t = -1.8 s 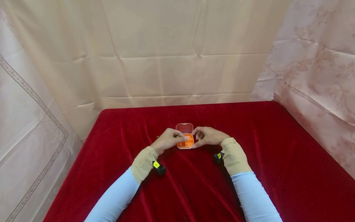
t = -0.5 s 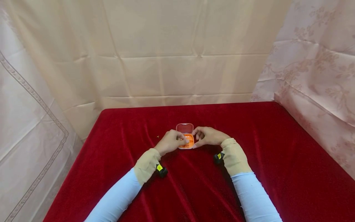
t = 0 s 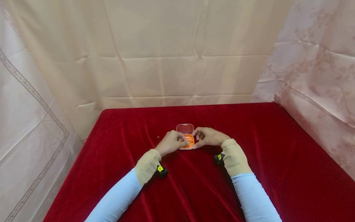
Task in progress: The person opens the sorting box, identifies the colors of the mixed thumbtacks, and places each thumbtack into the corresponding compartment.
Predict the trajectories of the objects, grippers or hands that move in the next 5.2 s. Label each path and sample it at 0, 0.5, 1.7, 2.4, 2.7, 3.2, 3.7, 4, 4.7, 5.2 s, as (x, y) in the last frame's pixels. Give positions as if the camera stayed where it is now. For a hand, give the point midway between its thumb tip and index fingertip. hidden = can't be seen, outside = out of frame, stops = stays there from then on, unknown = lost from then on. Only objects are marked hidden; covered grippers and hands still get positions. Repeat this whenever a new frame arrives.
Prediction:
yellow thumbtack: (158, 137) hidden (160, 136) (160, 130) (160, 123) (159, 123) (164, 126) (167, 129) stops
left hand: (189, 144) (173, 132) (159, 136) (160, 131) (160, 124) (160, 125) (165, 127) (167, 129) stops

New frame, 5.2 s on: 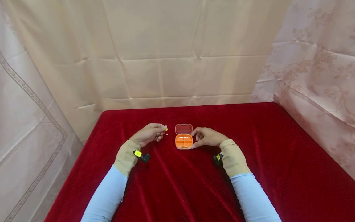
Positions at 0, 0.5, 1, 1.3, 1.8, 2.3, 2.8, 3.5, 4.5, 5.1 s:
yellow thumbtack: (166, 129) (168, 131) (170, 132) (170, 132) (172, 132) (174, 133) (176, 134) (179, 134) (181, 134) hidden
left hand: (167, 131) (168, 131) (170, 132) (170, 132) (172, 133) (173, 134) (175, 135) (179, 134) (182, 135) (185, 136)

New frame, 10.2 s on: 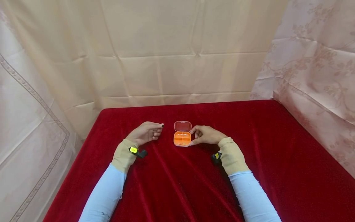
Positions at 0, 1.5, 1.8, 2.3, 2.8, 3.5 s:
black thumbtack: (163, 126) (168, 130) (168, 130) (171, 131) (172, 131) (174, 132)
left hand: (163, 127) (169, 131) (170, 131) (172, 131) (173, 131) (175, 132)

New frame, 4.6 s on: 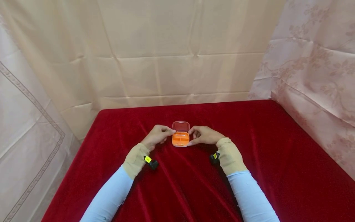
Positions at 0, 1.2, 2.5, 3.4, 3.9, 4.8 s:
left hand: (175, 133) (177, 135) (177, 134) (178, 139) (179, 140) (174, 138)
right hand: (189, 139) (189, 139) (186, 123) (183, 137) (182, 141) (180, 142)

